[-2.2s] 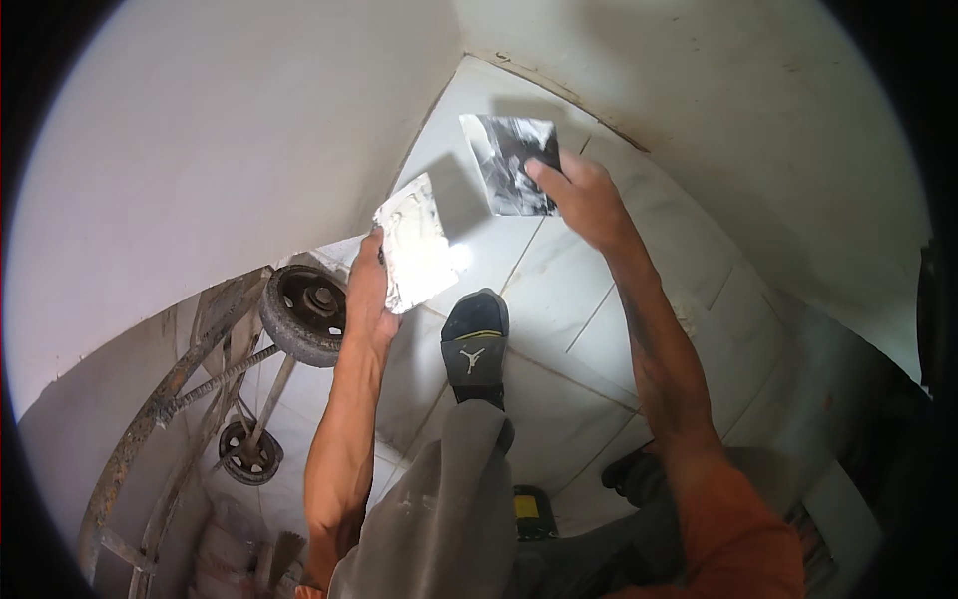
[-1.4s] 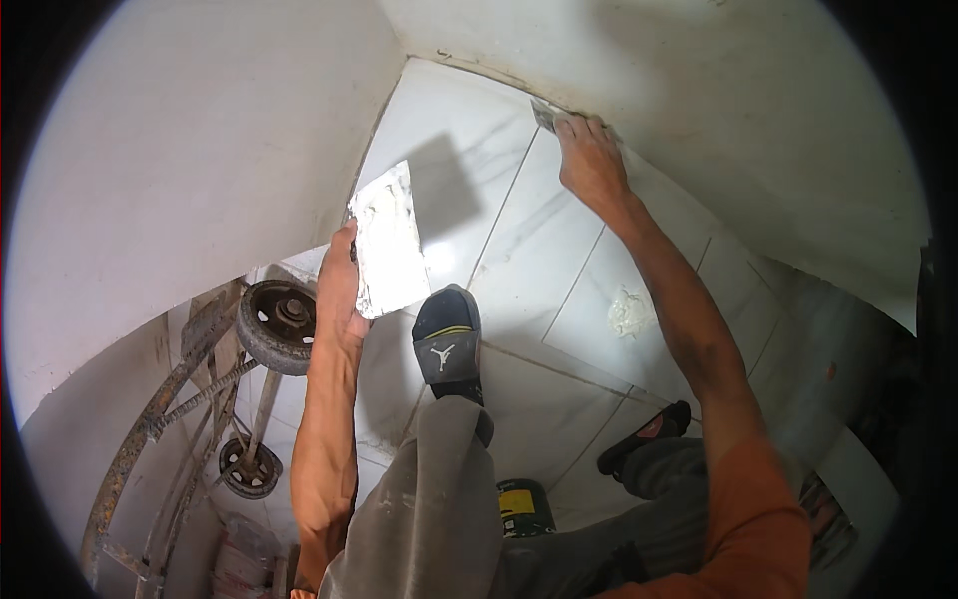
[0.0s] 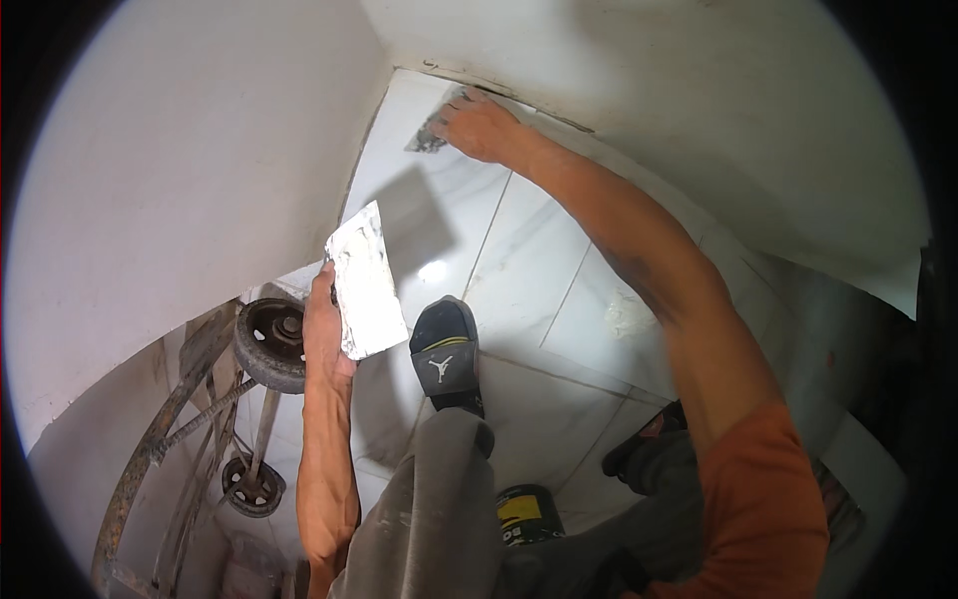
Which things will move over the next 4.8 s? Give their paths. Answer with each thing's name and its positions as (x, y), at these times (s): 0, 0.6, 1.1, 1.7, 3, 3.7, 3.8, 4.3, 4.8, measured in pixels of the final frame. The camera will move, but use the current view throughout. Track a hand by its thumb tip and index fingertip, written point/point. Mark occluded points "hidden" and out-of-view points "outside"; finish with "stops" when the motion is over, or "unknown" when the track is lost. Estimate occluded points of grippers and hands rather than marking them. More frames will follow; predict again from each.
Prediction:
metal scraper coated in white putty: (367, 282) (399, 281) (475, 284) (861, 468) (857, 471) (849, 521) (858, 494) (856, 518) (861, 507)
dark metal scraper with putty smears: (439, 124) (563, 165) (676, 262) hidden (867, 408) (871, 449) (872, 448) (879, 436) (880, 439)
left hand: (330, 264)/(358, 255) (360, 262)/(387, 251) (439, 266)/(465, 261) unknown
right hand: (455, 130)/(440, 127) (586, 170)/(565, 166) (696, 279)/(672, 265) unknown

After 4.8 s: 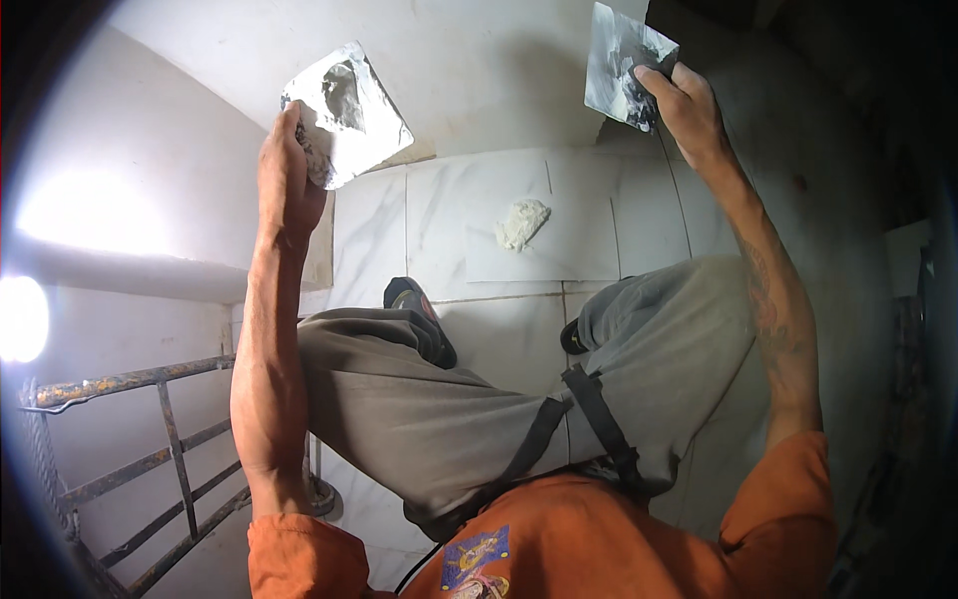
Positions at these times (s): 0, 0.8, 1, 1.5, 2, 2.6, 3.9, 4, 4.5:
metal scraper coated in white putty: (346, 115) (343, 114) (344, 114) (338, 112) (355, 110) (374, 105) (369, 128) (361, 139) (377, 215)
dark metal scraper with putty smears: (629, 67) (624, 73) (626, 72) (626, 72) (619, 69) (582, 109) (554, 73) (555, 54) (589, 144)
left hand: (294, 109)/(320, 110) (299, 116)/(310, 117) (318, 129)/(304, 105) (314, 137)/(290, 106) (306, 114)/(320, 112) (317, 104)/(341, 104) (330, 107)/(357, 112) (322, 120)/(345, 124) (350, 191)/(369, 195)
right hand: (639, 68)/(644, 87) (635, 67)/(645, 89) (635, 64)/(635, 79) (639, 64)/(633, 72) (636, 64)/(625, 68) (622, 88)/(591, 77) (591, 99)/(587, 98) (586, 76)/(579, 68) (590, 124)/(587, 128)

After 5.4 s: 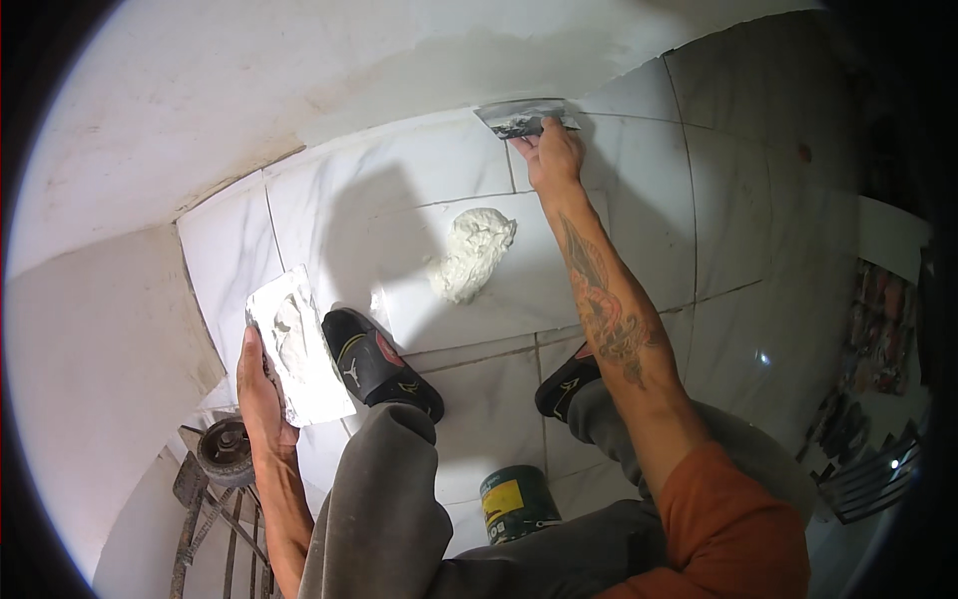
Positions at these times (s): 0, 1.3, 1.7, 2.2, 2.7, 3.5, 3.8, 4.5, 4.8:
dark metal scraper with putty smears: (524, 118) (534, 42) (642, 38) (549, 128) (556, 100) (552, 117) (489, 132) (504, 55) (530, 72)
right hand: (543, 119)/(540, 114) (587, 42)/(575, 42) (685, 65)/(660, 46) (570, 136)/(564, 128) (578, 99)/(569, 96) (584, 125)/(573, 113) (508, 135)/(500, 128) (547, 54)/(529, 48) (582, 93)/(555, 80)

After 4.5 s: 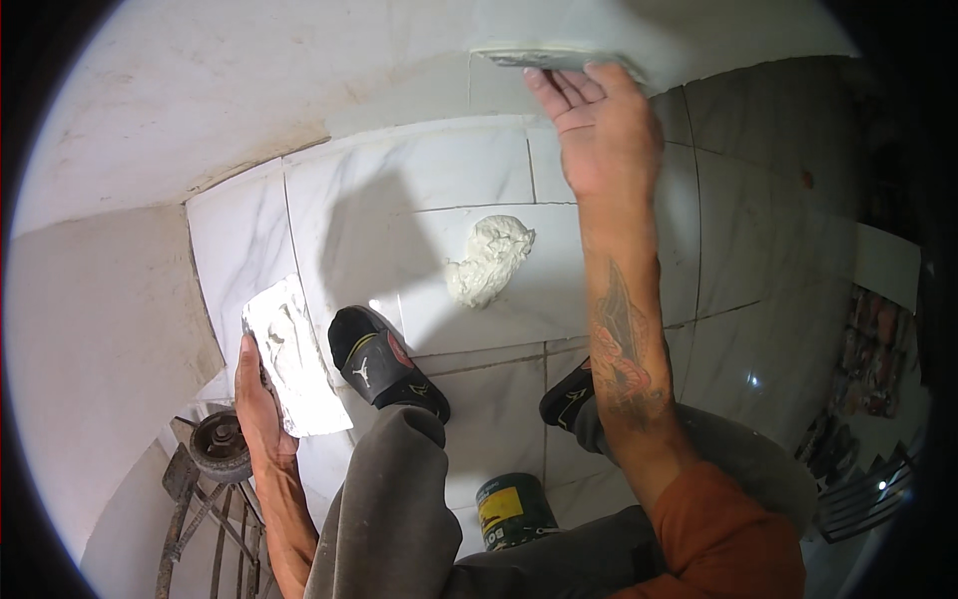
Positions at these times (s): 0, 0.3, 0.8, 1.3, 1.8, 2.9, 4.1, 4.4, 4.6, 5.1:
dark metal scraper with putty smears: (551, 60) (579, 82) (500, 148) (492, 129) (494, 109) (522, 116) (510, 138) (465, 124) (469, 115) (478, 63)
right hand: (597, 65)/(576, 56) (632, 112)/(603, 94) (519, 151)/(512, 147) (518, 127)/(509, 121) (524, 98)/(513, 89) (549, 111)/(536, 101) (557, 129)/(536, 114) (494, 121)/(483, 110) (491, 109)/(478, 100) (516, 45)/(487, 48)

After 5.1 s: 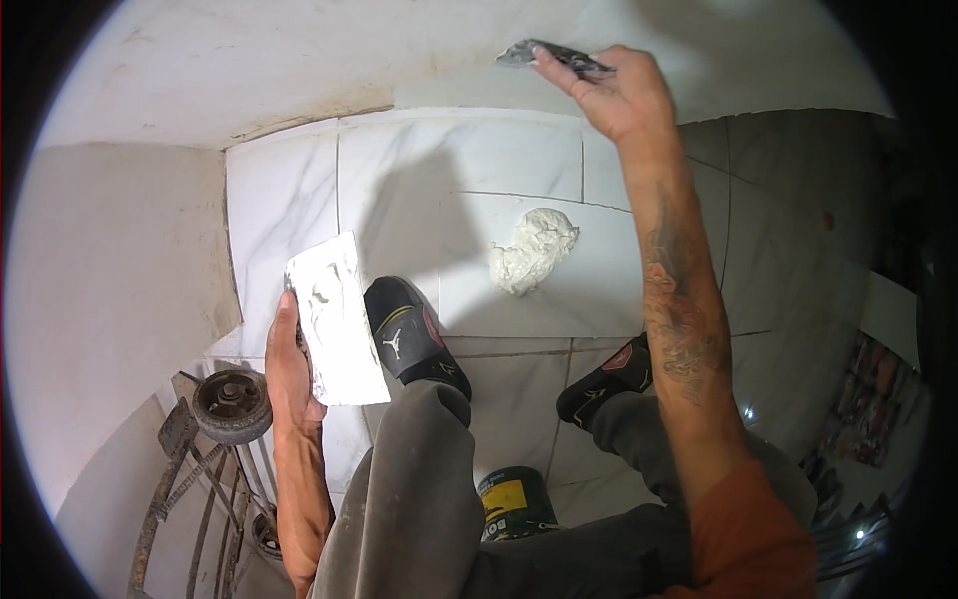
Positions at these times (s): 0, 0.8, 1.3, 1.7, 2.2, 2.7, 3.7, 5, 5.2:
metal scraper coated in white putty: (335, 319) (341, 312) (335, 316) (337, 316) (356, 292) (356, 241) (285, 208) (390, 265) (392, 268)
dark metal scraper with putty smears: (557, 60) (580, 151) (561, 123) (564, 109) (675, 58) (485, 159) (435, 228) (436, 259) (440, 265)
left hand: (289, 296)/(319, 283) (290, 291)/(320, 276) (289, 292)/(318, 280) (293, 293)/(322, 280) (307, 268)/(340, 255) (309, 219)/(346, 208) (249, 236)/(267, 213) (348, 319)/(383, 272) (346, 310)/(384, 271)
right hand: (597, 51)/(567, 47) (612, 162)/(595, 150) (582, 121)/(572, 111) (590, 106)/(581, 96) (717, 88)/(687, 59) (521, 213)/(500, 185) (466, 227)/(447, 218) (463, 243)/(440, 233) (470, 248)/(444, 235)

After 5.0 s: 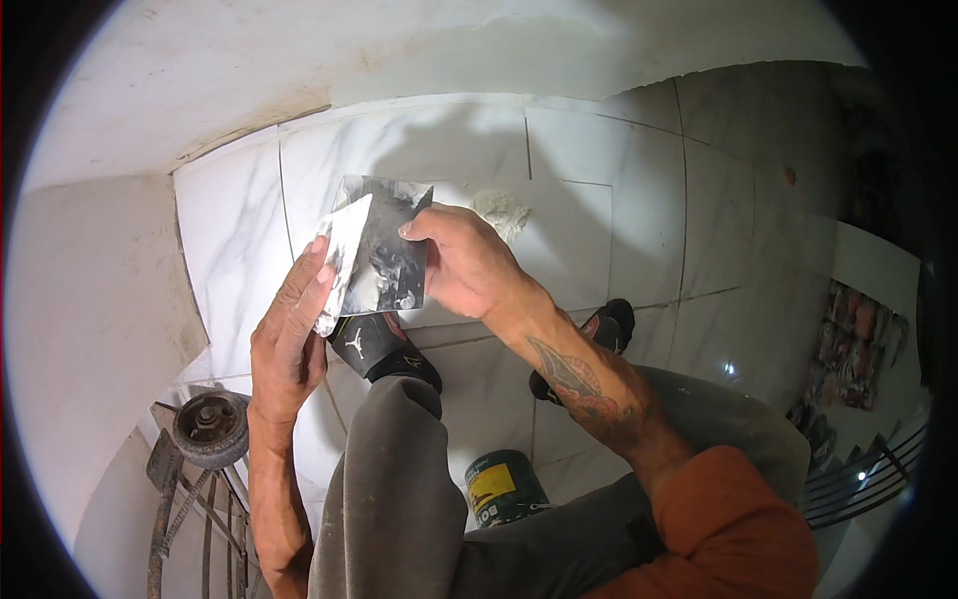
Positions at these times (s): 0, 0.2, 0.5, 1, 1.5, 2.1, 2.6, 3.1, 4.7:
metal scraper coated in white putty: (341, 258) (344, 261) (341, 263) (323, 268) (302, 290) (284, 268) (321, 270) (428, 233) (407, 260)
dark metal scraper with putty smears: (386, 247) (390, 251) (391, 257) (385, 250) (399, 178) (327, 289) (535, 215) (577, 239) (593, 144)
left hand: (309, 318)/(334, 263) (306, 310)/(335, 263) (308, 304)/(333, 262) (303, 300)/(317, 266) (275, 306)/(267, 274) (267, 284)/(286, 243) (286, 275)/(306, 231) (409, 204)/(420, 196) (389, 227)/(393, 217)
right hand: (410, 228)/(387, 222) (416, 231)/(391, 222) (420, 238)/(388, 225) (423, 226)/(409, 222) (433, 200)/(401, 180) (377, 311)/(320, 313) (575, 236)/(541, 219) (619, 250)/(590, 231) (616, 139)/(604, 137)

